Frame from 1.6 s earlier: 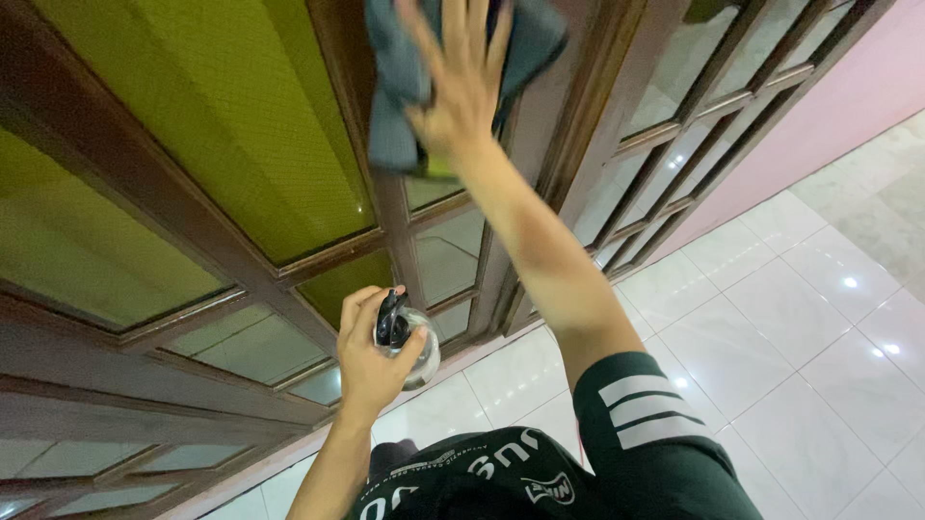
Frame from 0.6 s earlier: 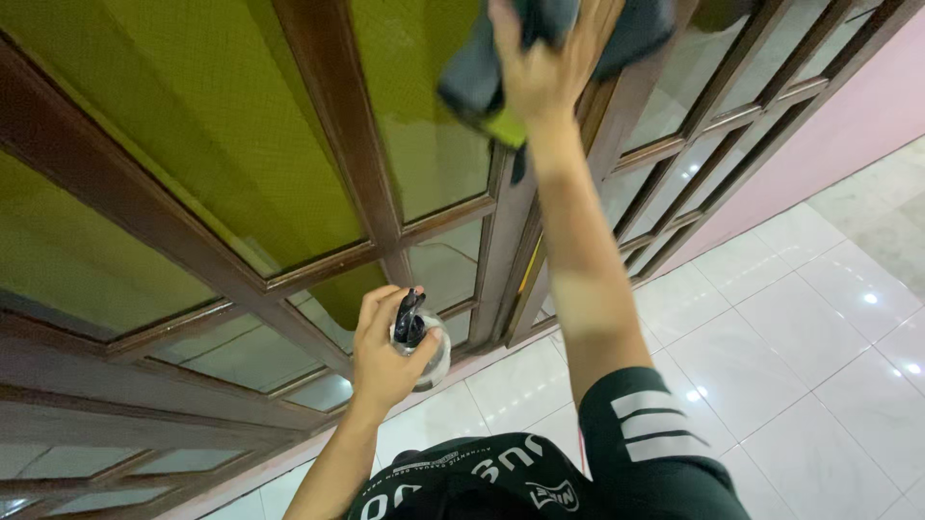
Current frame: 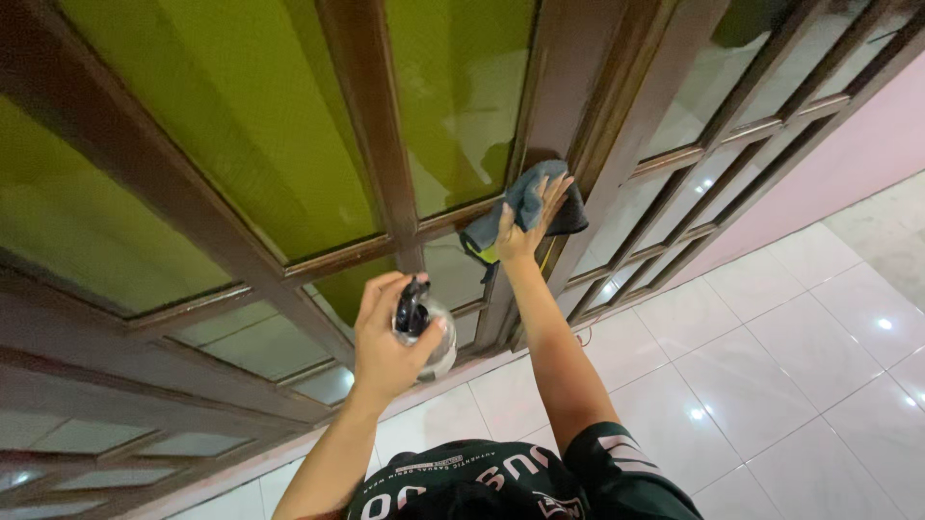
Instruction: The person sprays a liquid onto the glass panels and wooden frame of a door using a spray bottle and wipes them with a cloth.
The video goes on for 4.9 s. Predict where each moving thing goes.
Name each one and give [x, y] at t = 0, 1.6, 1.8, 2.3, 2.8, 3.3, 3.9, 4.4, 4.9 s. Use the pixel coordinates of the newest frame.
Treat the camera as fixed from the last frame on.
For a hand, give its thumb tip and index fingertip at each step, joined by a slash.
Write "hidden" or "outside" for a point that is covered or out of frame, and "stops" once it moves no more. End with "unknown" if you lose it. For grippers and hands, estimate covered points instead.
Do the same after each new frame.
clear spray bottle with black nozzle: [425, 326] [369, 343] [370, 342] [372, 344] [372, 343] [389, 333] [365, 343] [357, 353] [351, 350]
gray and yellow cloth: [526, 211] hidden [458, 225] [504, 161] [564, 78] [472, 229] [477, 221] [343, 155] [329, 132]
left hand: [442, 321]/[420, 280] [388, 334]/[360, 294] [389, 336]/[363, 293] [391, 336]/[365, 295] [390, 336]/[364, 295] [407, 330]/[383, 286] [386, 337]/[354, 298] [376, 345]/[345, 307] [371, 344]/[342, 305]

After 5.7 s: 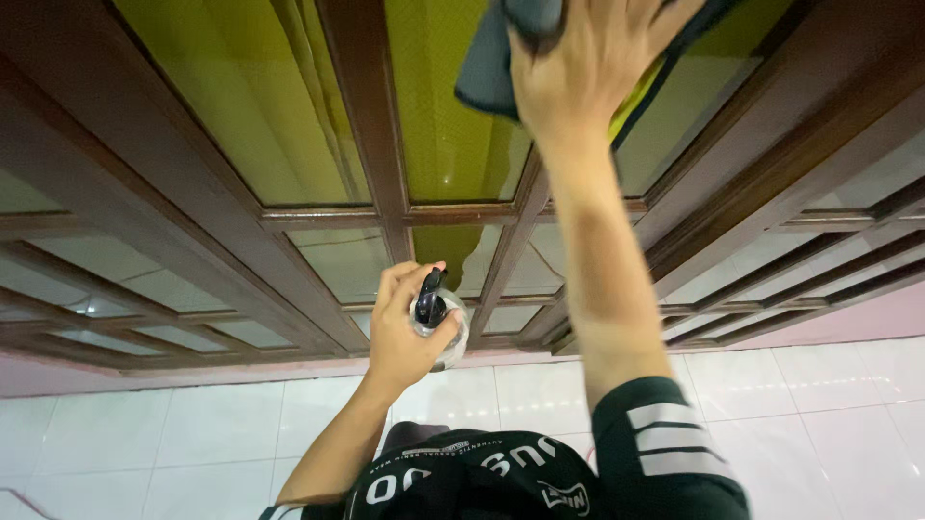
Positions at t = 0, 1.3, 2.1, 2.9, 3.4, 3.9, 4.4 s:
clear spray bottle with black nozzle: [438, 316] [440, 323] [440, 312] [417, 325] [407, 325] [413, 310] [436, 309]
gray and yellow cloth: hidden hidden [473, 33] [467, 195] [466, 208] [464, 218] [604, 218]
left hand: [457, 314]/[439, 269] [458, 317]/[431, 277] [458, 307]/[428, 267] [436, 317]/[409, 275] [426, 317]/[401, 274] [431, 302]/[403, 261] [456, 304]/[432, 259]

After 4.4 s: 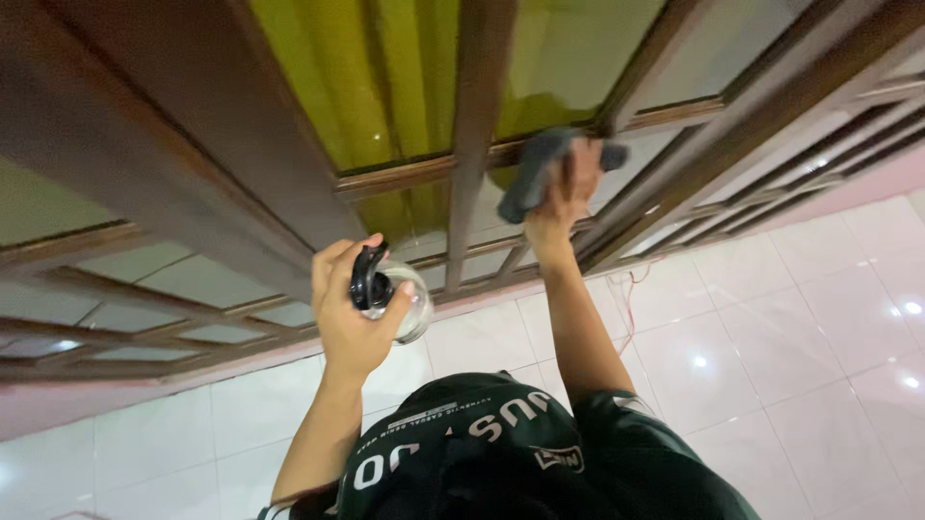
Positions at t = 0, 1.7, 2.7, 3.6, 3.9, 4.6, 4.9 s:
clear spray bottle with black nozzle: [387, 295] [477, 290] [460, 284] [460, 290] [435, 310] [405, 312] [411, 314]
gray and yellow cloth: [554, 170] [745, 34] [542, 175] [563, 179] [578, 219] [567, 236] [578, 257]
left hand: [408, 285]/[374, 242] [495, 293]/[478, 245] [478, 277]/[458, 236] [472, 278]/[448, 255] [448, 298]/[423, 282] [418, 298]/[392, 277] [424, 303]/[401, 278]
right hand: [530, 188]/[532, 164] [731, 31]/[780, 3] [520, 180]/[556, 159] [548, 183]/[573, 154] [574, 216]/[597, 193] [562, 240]/[575, 221] [570, 260]/[581, 245]

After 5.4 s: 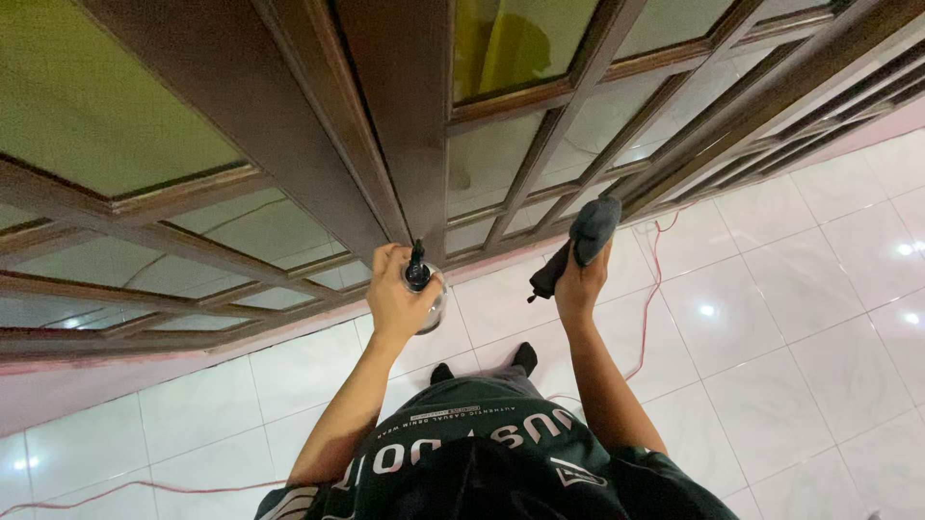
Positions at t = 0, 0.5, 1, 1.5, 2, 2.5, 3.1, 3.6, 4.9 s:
clear spray bottle with black nozzle: [423, 285] [451, 284] [428, 267] [393, 294] [353, 317] [365, 311] [373, 308] [383, 307] [390, 300]
gray and yellow cloth: [584, 240] [582, 233] [584, 240] [490, 123] [461, 198] [508, 120] [503, 152] [464, 220] [469, 128]
left hand: [437, 276]/[416, 252] [465, 277]/[446, 250] [445, 255]/[422, 223] [406, 280]/[378, 249] [365, 300]/[336, 271] [377, 296]/[351, 263] [387, 296]/[362, 263] [398, 294]/[371, 262] [402, 288]/[377, 254]
right hand: [576, 242]/[590, 222] [576, 238]/[586, 217] [577, 246]/[596, 221] [476, 133]/[509, 101] [432, 200]/[470, 180] [475, 121]/[527, 99] [476, 152]/[502, 144] [453, 208]/[476, 204] [431, 131]/[470, 112]

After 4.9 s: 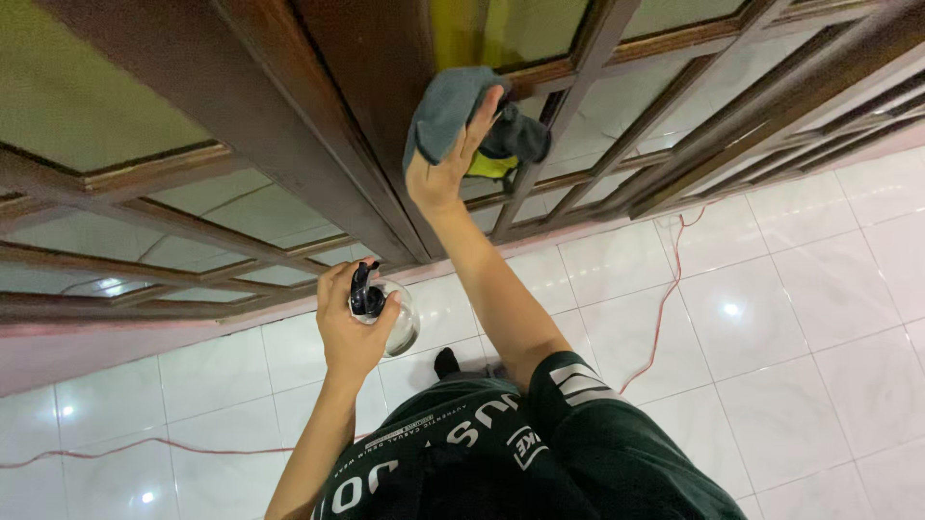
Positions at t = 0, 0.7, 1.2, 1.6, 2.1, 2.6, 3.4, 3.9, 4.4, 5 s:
clear spray bottle with black nozzle: [382, 309] [365, 308] [369, 308] [376, 305] [384, 306] [390, 308] [386, 303] [396, 305] [403, 304] [404, 298]
gray and yellow cloth: [471, 126] [499, 143] [531, 171] [567, 120] [531, 200] [499, 156] [545, 194] [547, 193] [603, 134] [534, 209]
left hand: [395, 296]/[369, 262] [380, 293]/[355, 259] [385, 295]/[364, 257] [391, 295]/[373, 257] [400, 299]/[383, 261] [406, 295]/[389, 258] [402, 293]/[385, 255] [413, 296]/[397, 257] [418, 295]/[406, 255] [421, 291]/[404, 252]
right hand: [432, 128]/[472, 108] [469, 137]/[494, 125] [510, 158]/[504, 165] [549, 118]/[563, 110] [552, 174]/[548, 183] [457, 169]/[489, 136] [551, 181]/[572, 189] [539, 179]/[561, 194] [550, 137]/[601, 118] [537, 192]/[559, 189]

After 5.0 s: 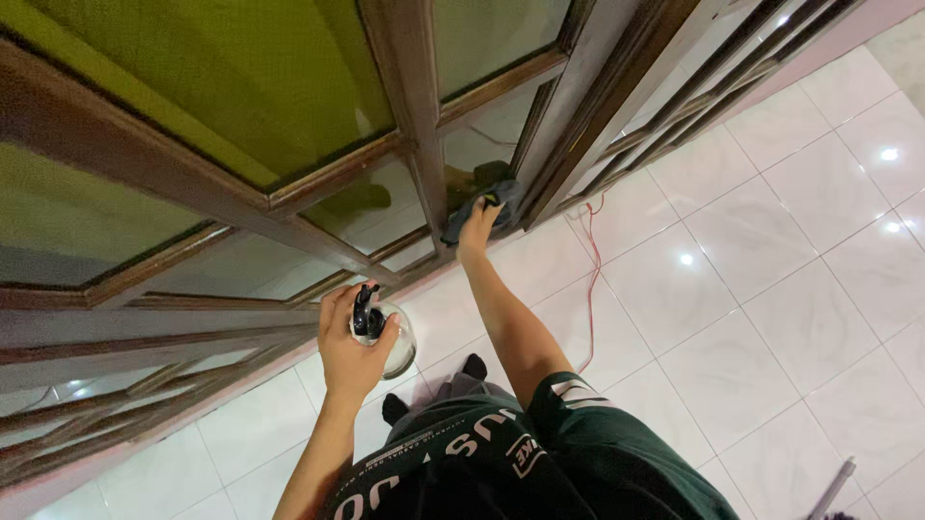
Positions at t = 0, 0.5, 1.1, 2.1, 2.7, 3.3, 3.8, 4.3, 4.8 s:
clear spray bottle with black nozzle: [380, 331] [385, 325] [382, 332] [359, 346] [353, 347] [347, 350] [357, 351] [371, 343] [382, 339]
gray and yellow cloth: [484, 211] [476, 156] [466, 187] [476, 157] [424, 223] [466, 204] [483, 136] [495, 194] [559, 132]
left hand: [395, 319]/[368, 286] [400, 314]/[374, 282] [398, 319]/[370, 287] [374, 334]/[346, 302] [369, 334]/[338, 303] [360, 335]/[331, 303] [371, 334]/[345, 300] [387, 328]/[361, 293] [395, 325]/[368, 293]
right hand: [482, 194]/[502, 186] [455, 173]/[472, 147] [465, 178]/[487, 164] [448, 154]/[488, 143] [403, 223]/[426, 210] [431, 205]/[459, 189] [466, 156]/[491, 138] [497, 175]/[499, 171] [510, 132]/[517, 112]

